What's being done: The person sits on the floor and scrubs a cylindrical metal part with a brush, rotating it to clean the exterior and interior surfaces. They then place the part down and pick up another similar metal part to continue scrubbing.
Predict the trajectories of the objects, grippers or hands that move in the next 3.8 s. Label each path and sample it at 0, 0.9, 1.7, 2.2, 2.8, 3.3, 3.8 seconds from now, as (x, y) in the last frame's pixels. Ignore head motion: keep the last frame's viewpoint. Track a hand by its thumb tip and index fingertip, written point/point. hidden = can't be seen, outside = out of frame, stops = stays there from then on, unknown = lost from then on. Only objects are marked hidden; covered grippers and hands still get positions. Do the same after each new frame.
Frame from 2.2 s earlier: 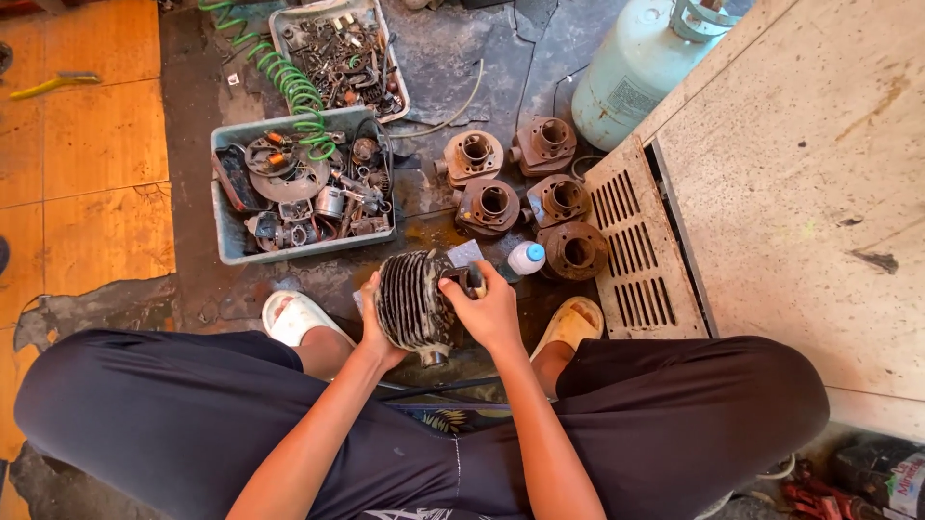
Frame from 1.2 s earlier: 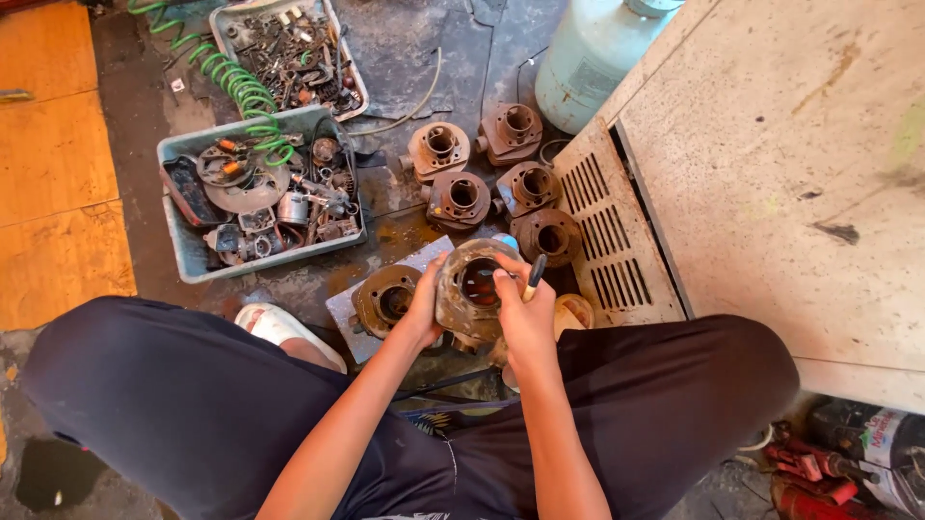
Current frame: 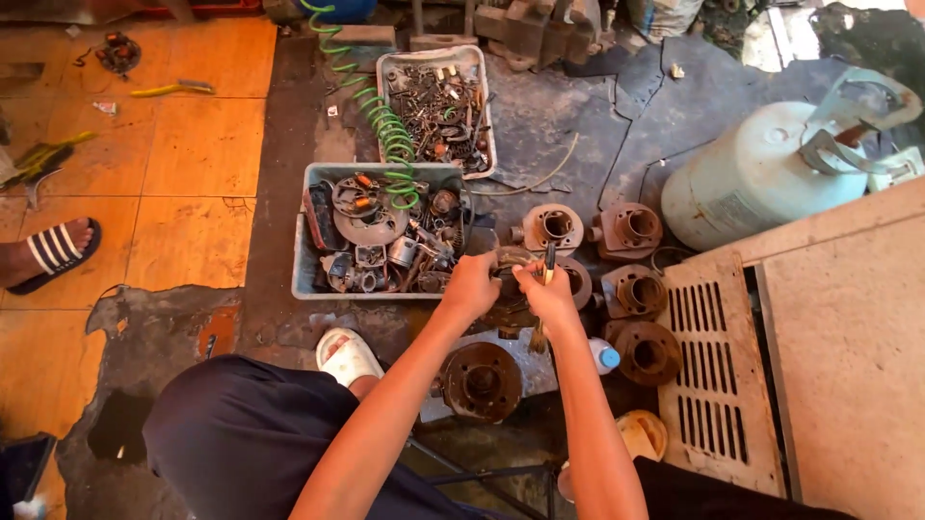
grimy finned engine cylinder: (509, 277) (486, 278) (518, 323) stops
brush with yellow and black handle: (545, 293) (515, 297) (607, 265) (561, 335) (555, 324) (589, 321) (595, 352)
round rusty engine cylinder: (645, 352) (645, 352) (645, 352) (526, 306) (534, 308) (557, 323) (549, 357)
left hand: (498, 283)/(500, 273) (474, 275)/(471, 270) (489, 253)/(486, 248) (516, 301)/(496, 279) (514, 299)/(516, 270) (540, 321)/(511, 277) (535, 360)/(504, 322)
right hand: (519, 268)/(523, 273) (509, 250)/(505, 267) (587, 223)/(584, 229) (532, 318)/(558, 332) (538, 321)/(551, 331) (580, 331)/(618, 314) (571, 363)/(601, 346)

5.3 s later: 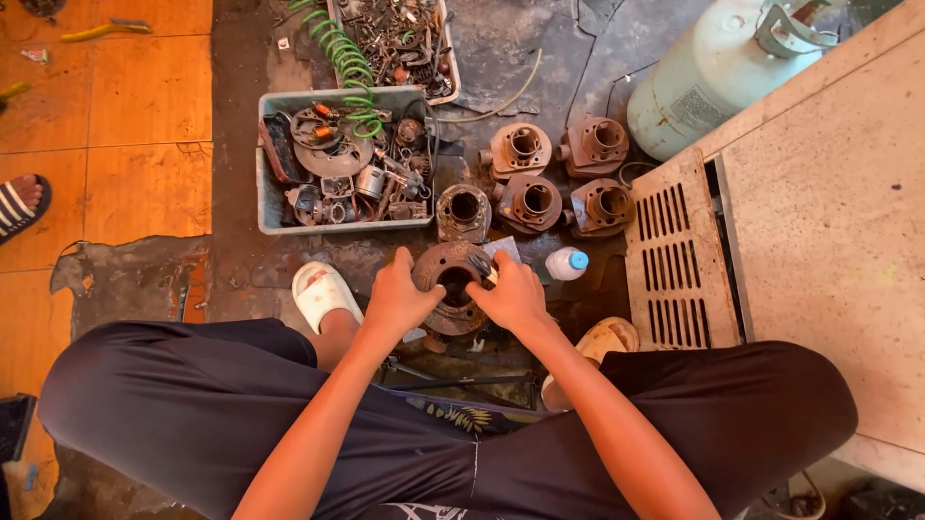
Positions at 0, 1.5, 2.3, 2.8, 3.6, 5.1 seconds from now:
brush with yellow and black handle: (490, 276) (491, 291) (478, 303) (493, 294) (473, 314) (511, 354)
left hand: (439, 287)/(413, 265) (419, 312)/(435, 254) (423, 276)/(437, 253) (425, 270)/(435, 253) (422, 264)/(435, 248) (444, 356)/(448, 244)
right hand: (471, 283)/(500, 253) (472, 279)/(462, 278) (450, 297)/(442, 290) (467, 285)/(456, 279) (459, 309)/(445, 308) (495, 354)/(484, 356)

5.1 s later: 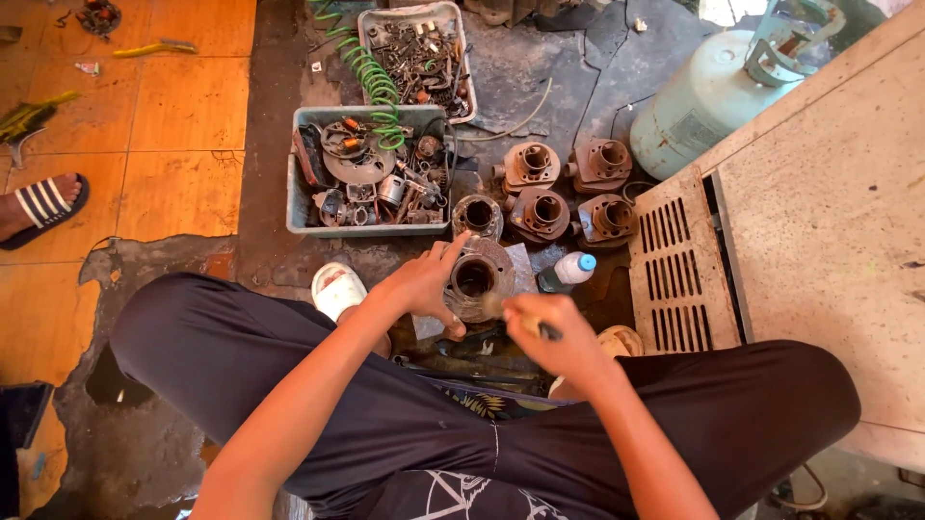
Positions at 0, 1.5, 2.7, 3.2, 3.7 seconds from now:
brush with yellow and black handle: (523, 318) (468, 362) (537, 311) (542, 305) (551, 304)
right hand: (509, 318)/(498, 320) (461, 369)/(466, 364) (523, 303)/(518, 304) (531, 297)/(527, 294) (536, 301)/(530, 295)

